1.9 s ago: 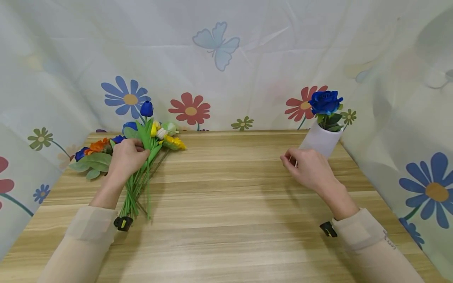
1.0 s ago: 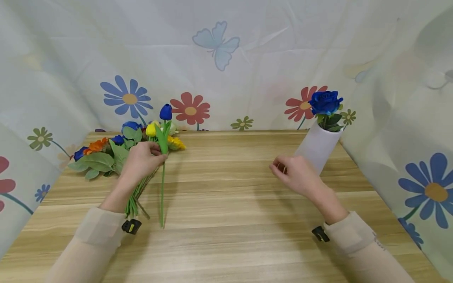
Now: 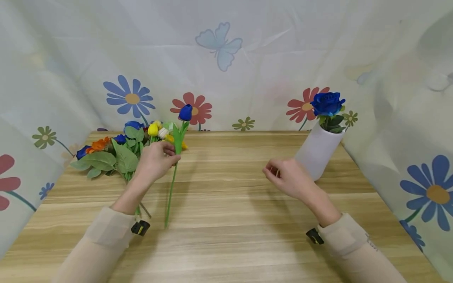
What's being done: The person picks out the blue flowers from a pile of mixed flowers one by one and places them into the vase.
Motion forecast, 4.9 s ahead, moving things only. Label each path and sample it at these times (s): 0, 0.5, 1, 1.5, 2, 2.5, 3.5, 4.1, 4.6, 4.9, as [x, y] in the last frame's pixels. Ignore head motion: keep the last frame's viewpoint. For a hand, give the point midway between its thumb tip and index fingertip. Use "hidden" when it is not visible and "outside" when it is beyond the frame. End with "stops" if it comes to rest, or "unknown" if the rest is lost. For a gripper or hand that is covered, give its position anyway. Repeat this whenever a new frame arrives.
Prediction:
blue tulip with green leaves: [178, 151] [187, 153] [196, 154] [203, 155] [209, 154] [215, 153] [221, 151] stops
left hand: [183, 154] [192, 156] [201, 157] [208, 158] [215, 157] [220, 158] [226, 154] stops
right hand: [266, 172] [257, 174] [249, 179] [242, 182] [229, 185] [221, 182] [225, 178] stops

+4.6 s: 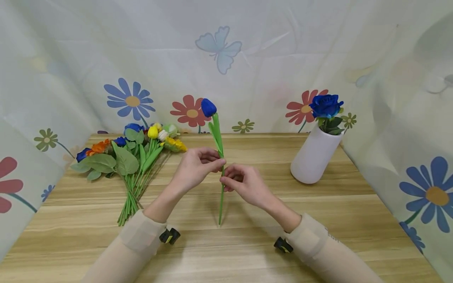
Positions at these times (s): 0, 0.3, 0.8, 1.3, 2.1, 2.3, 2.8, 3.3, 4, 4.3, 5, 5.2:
blue tulip with green leaves: [221, 152] [220, 151] [223, 151] [224, 152] [227, 154] [228, 154] [234, 156] [245, 151] [255, 143] [261, 140] [266, 133] [268, 131]
left hand: [227, 159] [228, 156] [227, 155] [228, 155] [230, 156] [231, 156] [229, 156] [227, 161] [221, 166] [220, 167] stops
right hand: [224, 179] [226, 178] [226, 177] [227, 173] [229, 170] [230, 171] [238, 167] [249, 160] [264, 151] [269, 145] [275, 136] [276, 134]

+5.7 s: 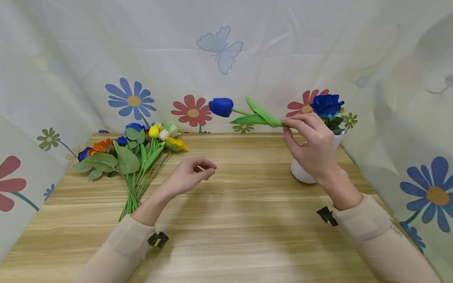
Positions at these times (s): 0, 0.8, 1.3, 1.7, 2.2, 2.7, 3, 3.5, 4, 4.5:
blue tulip with green leaves: [275, 123] [296, 110] [306, 110] [317, 106] [318, 112] [321, 119] stops
left hand: [220, 170] [217, 171] [211, 171] [206, 171] [201, 170] [193, 168] [191, 167] [190, 168] [179, 164] [169, 162]
right hand: [285, 125] [304, 116] [312, 116] [320, 112] [323, 119] [325, 127] stops

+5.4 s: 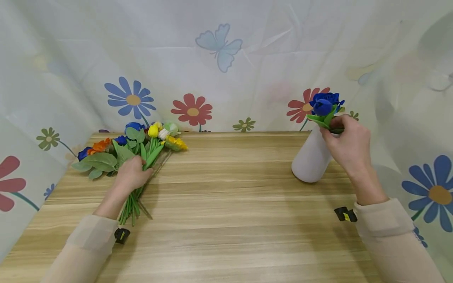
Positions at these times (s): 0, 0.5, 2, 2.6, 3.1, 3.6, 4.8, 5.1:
orange flower with broad leaves: [101, 146] [101, 146] [101, 146] [101, 146] [100, 147] [100, 147] [131, 124] [141, 120]
left hand: [155, 165] [151, 173] [163, 167] [146, 167] [136, 171] [134, 173] [135, 154] [144, 153]
right hand: [327, 126] [326, 124] [329, 125] [330, 125] [327, 125] [322, 132] [310, 138] [309, 139]

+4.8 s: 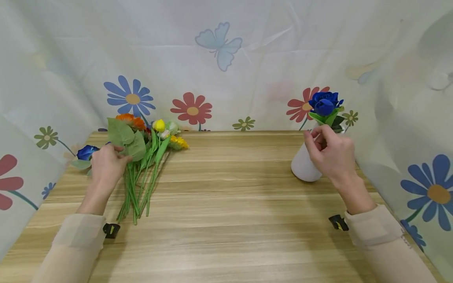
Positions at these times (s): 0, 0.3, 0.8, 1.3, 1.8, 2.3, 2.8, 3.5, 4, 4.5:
orange flower with broad leaves: [131, 123] [141, 119] [158, 120] [159, 127] [161, 134] [161, 130] stops
left hand: [135, 153] [144, 152] [158, 155] [162, 158] [165, 163] [166, 162] [152, 163] [136, 166] [133, 168] [132, 167]
right hand: [310, 137] [310, 138] [307, 139] [305, 139] [302, 140] [302, 141] [301, 142] [295, 148] stops

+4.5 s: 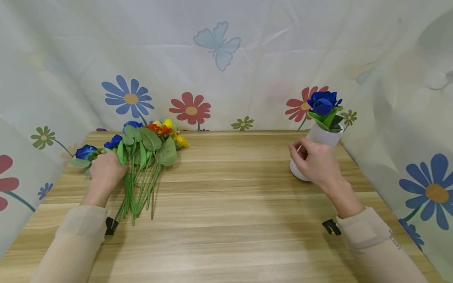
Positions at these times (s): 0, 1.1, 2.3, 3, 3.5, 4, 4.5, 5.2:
blue tulip with green leaves: [123, 160] [127, 153] [149, 147] [172, 149] [185, 151] [198, 151] [207, 150] [216, 149]
left hand: [130, 167] [133, 163] [154, 154] [177, 155] [190, 156] [203, 157] [212, 155] [222, 154]
right hand: [293, 149] [293, 150] [282, 158] [265, 168] [253, 174] [242, 179] [226, 185] [220, 181]

